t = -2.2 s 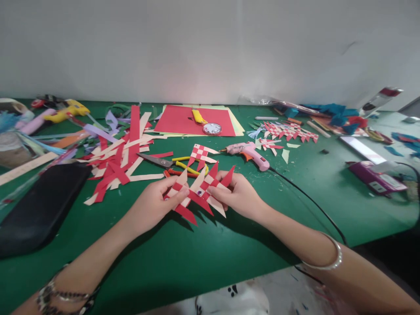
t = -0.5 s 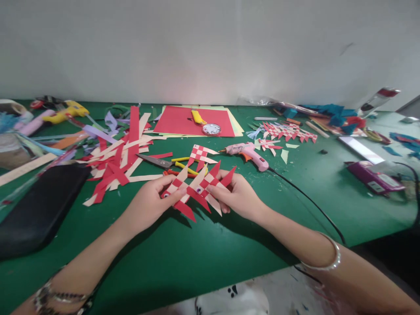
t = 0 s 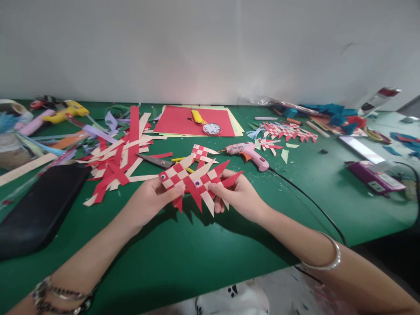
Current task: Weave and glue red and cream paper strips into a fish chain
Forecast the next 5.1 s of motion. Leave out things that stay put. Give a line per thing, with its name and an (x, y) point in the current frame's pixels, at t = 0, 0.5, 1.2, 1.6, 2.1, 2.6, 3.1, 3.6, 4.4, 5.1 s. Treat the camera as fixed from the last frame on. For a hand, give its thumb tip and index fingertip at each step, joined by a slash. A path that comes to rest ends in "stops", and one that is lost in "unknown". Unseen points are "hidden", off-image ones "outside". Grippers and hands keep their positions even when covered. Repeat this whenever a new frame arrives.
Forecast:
red and cream woven paper fish chain: (192, 182) (190, 184) (190, 185) (190, 185) (193, 191) (194, 198) (194, 201) (194, 200) (194, 190) (190, 181)
left hand: (188, 185)/(188, 187) (192, 191)/(191, 176) (194, 191)/(192, 179) (194, 190)/(192, 180) (181, 180)/(184, 181) (190, 191)/(175, 210) (191, 193)/(180, 210) (193, 190)/(173, 208) (190, 192)/(188, 192) (185, 185)/(181, 188)
right hand: (207, 184)/(210, 187) (201, 196)/(207, 198) (202, 195)/(204, 200) (201, 194)/(202, 195) (206, 189)/(205, 193) (204, 195)/(204, 198) (204, 195)/(204, 200) (204, 195)/(206, 199) (208, 185)/(209, 186) (205, 196)/(213, 197)

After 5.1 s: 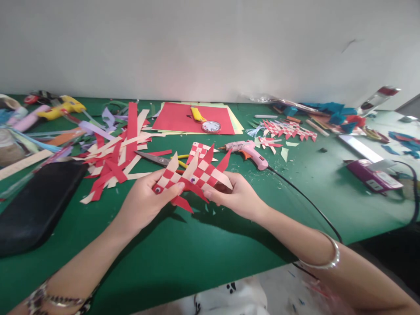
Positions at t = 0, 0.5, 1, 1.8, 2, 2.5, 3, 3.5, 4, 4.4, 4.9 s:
red and cream woven paper fish chain: (188, 179) (190, 180) (190, 181) (189, 180) (187, 178) (185, 172) (184, 168) (185, 168) (183, 172) stops
left hand: (184, 183)/(180, 186) (185, 184)/(179, 188) (185, 187)/(175, 194) (184, 187)/(175, 193) (180, 181)/(178, 174) (196, 193)/(197, 190) (195, 189)/(196, 196) (191, 184)/(191, 189) (184, 178)/(186, 182) (184, 179)/(183, 189) (182, 177)/(185, 182)
right hand: (203, 194)/(211, 195) (203, 193)/(217, 198) (204, 193)/(215, 194) (207, 187)/(209, 187) (209, 180)/(209, 184) (204, 184)/(201, 185) (202, 187)/(203, 190) (205, 181)/(205, 184) (202, 184)/(206, 187) stops

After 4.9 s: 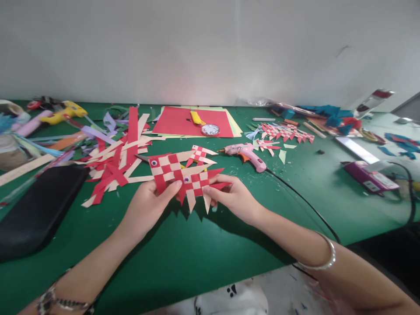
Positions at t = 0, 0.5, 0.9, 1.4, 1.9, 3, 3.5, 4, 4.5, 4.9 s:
red and cream woven paper fish chain: (182, 177) (181, 179) (181, 176) (181, 181) (178, 178) (154, 163) stops
pink hot glue gun: (245, 153) (245, 153) (245, 153) (245, 153) (245, 153) (241, 130) (237, 134) stops
left hand: (182, 180)/(185, 185) (185, 183)/(188, 181) (182, 180)/(186, 177) (185, 181)/(186, 173) (182, 178)/(177, 164) (158, 164)/(150, 174) (158, 169)/(155, 171) (157, 170)/(154, 172) stops
right hand: (200, 189)/(205, 192) (200, 191)/(203, 193) (203, 190)/(202, 191) (204, 189)/(208, 193) (213, 176)/(216, 184) (239, 156)/(245, 146) (233, 160)/(245, 144) stops

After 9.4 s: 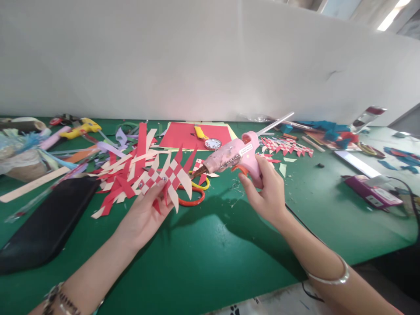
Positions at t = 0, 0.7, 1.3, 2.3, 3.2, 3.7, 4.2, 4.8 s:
red and cream woven paper fish chain: (163, 179) (165, 180) (160, 176) (173, 183) (173, 181) (175, 182) (178, 182) (180, 183)
pink hot glue gun: (236, 154) (235, 154) (236, 168) (237, 173) stops
left hand: (166, 180)/(161, 185) (169, 180)/(163, 188) (164, 179)/(156, 179) (169, 189)/(169, 179) (174, 206)/(182, 186) (187, 196)/(185, 193) unknown
right hand: (241, 175)/(246, 163) (240, 176)/(244, 163) (240, 178)/(248, 179) (211, 203)/(212, 204) (182, 197)/(199, 195) (217, 158)/(216, 165) (276, 158)/(279, 157) (273, 158)/(275, 155)

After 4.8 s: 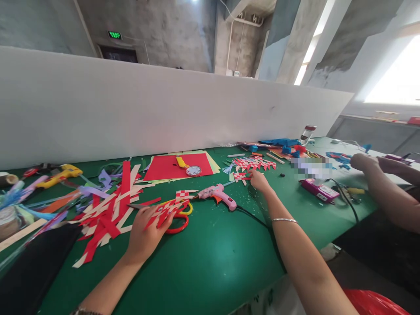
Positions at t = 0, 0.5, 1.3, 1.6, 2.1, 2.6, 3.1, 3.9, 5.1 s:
red and cream woven paper fish chain: (165, 212) (163, 204) (148, 208) (126, 206) (131, 207) (123, 215) (144, 215) (126, 209) (132, 211)
red and cream woven paper fish: (240, 177) (240, 177) (240, 177) (240, 177) (240, 177) (240, 177) (240, 177) (234, 161) (157, 240)
left hand: (171, 213)/(172, 210) (171, 212)/(170, 210) (156, 211)/(158, 210) (145, 208)/(148, 210) (149, 208)/(146, 221) (142, 211)/(139, 232) (157, 218)/(148, 241) (144, 213)/(143, 232) (149, 213)/(155, 214)
right hand: (246, 175)/(248, 173) (246, 177)/(248, 174) (249, 174)/(244, 168) (240, 170)/(233, 167) (233, 174)/(229, 175) (217, 181)/(214, 184) (250, 167)/(250, 169) (231, 147)/(231, 148) (158, 231)/(166, 221)

